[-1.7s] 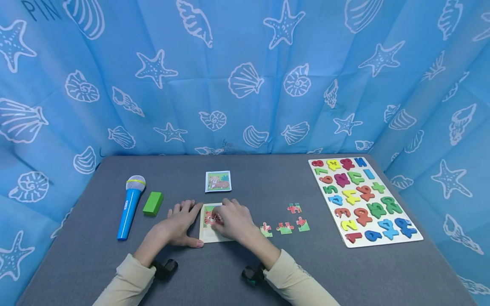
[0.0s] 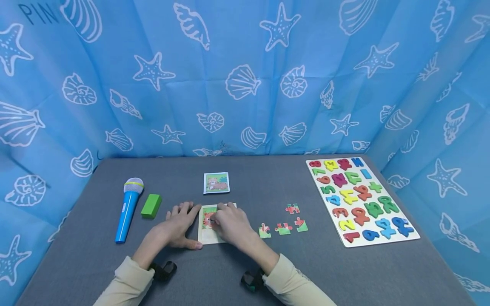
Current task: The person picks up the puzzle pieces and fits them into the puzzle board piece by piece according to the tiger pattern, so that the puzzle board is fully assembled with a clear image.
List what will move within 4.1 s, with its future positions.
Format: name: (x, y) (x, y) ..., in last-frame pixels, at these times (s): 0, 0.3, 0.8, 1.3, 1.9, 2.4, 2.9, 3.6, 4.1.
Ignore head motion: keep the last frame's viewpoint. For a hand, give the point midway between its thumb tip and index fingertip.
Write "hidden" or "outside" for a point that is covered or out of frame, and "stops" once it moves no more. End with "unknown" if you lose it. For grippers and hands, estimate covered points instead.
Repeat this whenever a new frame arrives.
orange and teal puzzle piece: (292, 208) (292, 208) (292, 208) (292, 209) (292, 209) (292, 208) (291, 208) (281, 208) (260, 208)
right hand: (217, 223) (216, 222) (246, 212) (278, 208) (291, 211) (292, 209) (291, 206) (281, 208) (260, 207)

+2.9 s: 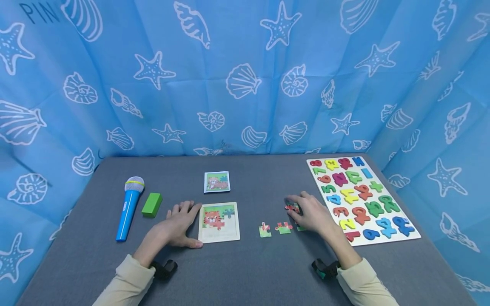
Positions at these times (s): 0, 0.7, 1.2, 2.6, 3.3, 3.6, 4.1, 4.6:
orange and teal puzzle piece: (292, 207) (281, 207) (260, 207) (228, 221) stops
right hand: (291, 206) (281, 207) (261, 206) (228, 222) (229, 221) (229, 222) (231, 220) (249, 213)

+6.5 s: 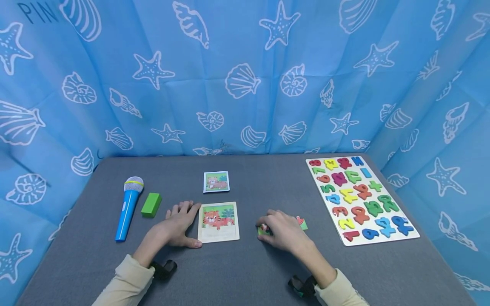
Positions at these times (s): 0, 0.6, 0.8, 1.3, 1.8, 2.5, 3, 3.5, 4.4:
light green corner puzzle piece: (263, 229) (258, 230) (248, 230) (212, 232) (207, 232) stops
right hand: (263, 233) (255, 233) (246, 233) (213, 236) (207, 236) (208, 232) (209, 232) (210, 235) (233, 227)

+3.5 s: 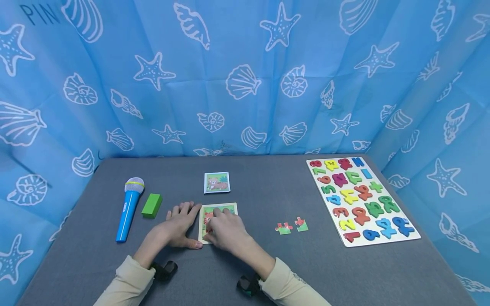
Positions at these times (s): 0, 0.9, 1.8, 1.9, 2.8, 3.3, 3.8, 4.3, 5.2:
orange and green edge puzzle piece: (284, 229) (284, 229) (283, 228) (283, 228) (283, 229) (275, 227) (258, 225) (233, 223) (219, 231)
right hand: (210, 236) (233, 228) (280, 227) (281, 227) (281, 230) (275, 228) (258, 226) (232, 228) (216, 235)

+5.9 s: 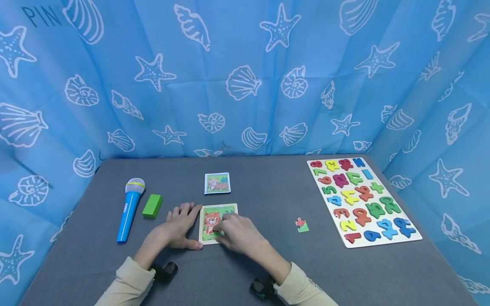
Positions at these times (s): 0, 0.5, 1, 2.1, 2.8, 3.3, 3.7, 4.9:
orange and green corner puzzle piece: hidden hidden hidden hidden (301, 223) (303, 225) (302, 225) (279, 223)
right hand: (220, 236) (221, 237) (220, 237) (239, 227) (291, 223) (299, 228) (301, 229) (278, 226)

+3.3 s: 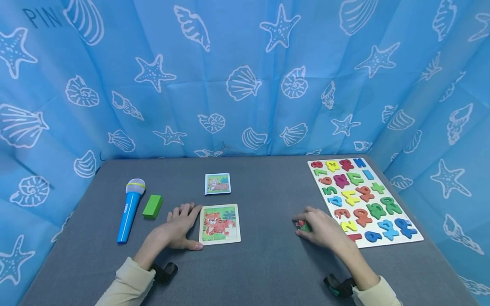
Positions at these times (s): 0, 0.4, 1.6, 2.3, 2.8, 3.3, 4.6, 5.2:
orange and green corner puzzle piece: (303, 225) (303, 225) (280, 224) (250, 229) (237, 232) (232, 233) stops
right hand: (299, 229) (301, 230) (278, 226) (247, 232) (235, 236) (230, 236) (234, 235) (234, 234)

